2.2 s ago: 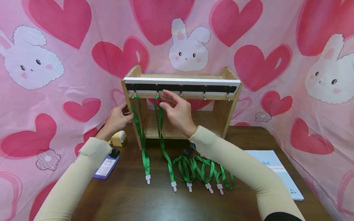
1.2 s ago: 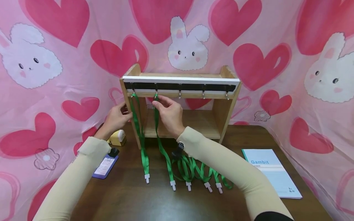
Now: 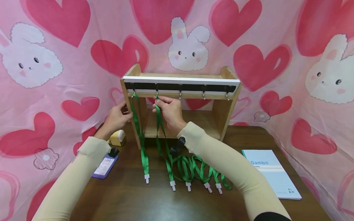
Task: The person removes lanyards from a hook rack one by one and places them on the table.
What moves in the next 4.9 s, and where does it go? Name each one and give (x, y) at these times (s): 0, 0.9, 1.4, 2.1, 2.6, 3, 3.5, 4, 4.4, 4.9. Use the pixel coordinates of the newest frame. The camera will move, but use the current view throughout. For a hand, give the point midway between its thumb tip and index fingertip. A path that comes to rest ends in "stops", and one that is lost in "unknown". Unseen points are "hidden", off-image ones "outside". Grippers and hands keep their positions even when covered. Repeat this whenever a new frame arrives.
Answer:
green lanyard with white clip: (163, 145) (158, 145) (157, 154) (166, 169) (167, 165) (163, 169) (161, 172) (160, 174) stops
right hand: (153, 98) (149, 102) (154, 119) (162, 148) (164, 135) (154, 141) (154, 151) (155, 155) stops

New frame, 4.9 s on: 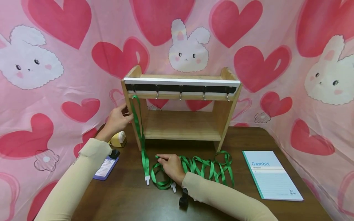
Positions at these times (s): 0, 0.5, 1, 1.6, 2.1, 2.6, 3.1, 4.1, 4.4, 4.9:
green lanyard with white clip: (143, 141) (143, 141) (143, 141) (143, 141) (143, 141) (143, 141) (141, 141) (139, 140) (138, 140) (136, 144)
right hand: (156, 158) (157, 156) (159, 142) (154, 113) (142, 103) (136, 98) (132, 97) (130, 98) (131, 99) (125, 105)

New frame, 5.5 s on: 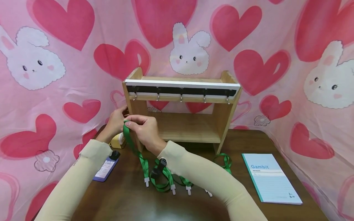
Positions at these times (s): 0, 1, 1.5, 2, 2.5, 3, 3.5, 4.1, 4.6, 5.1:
green lanyard with white clip: (136, 152) (139, 175) stops
right hand: (123, 122) (136, 158) (138, 155) (138, 157) (139, 161) (142, 157) (154, 149) (186, 131) (217, 125) (239, 116)

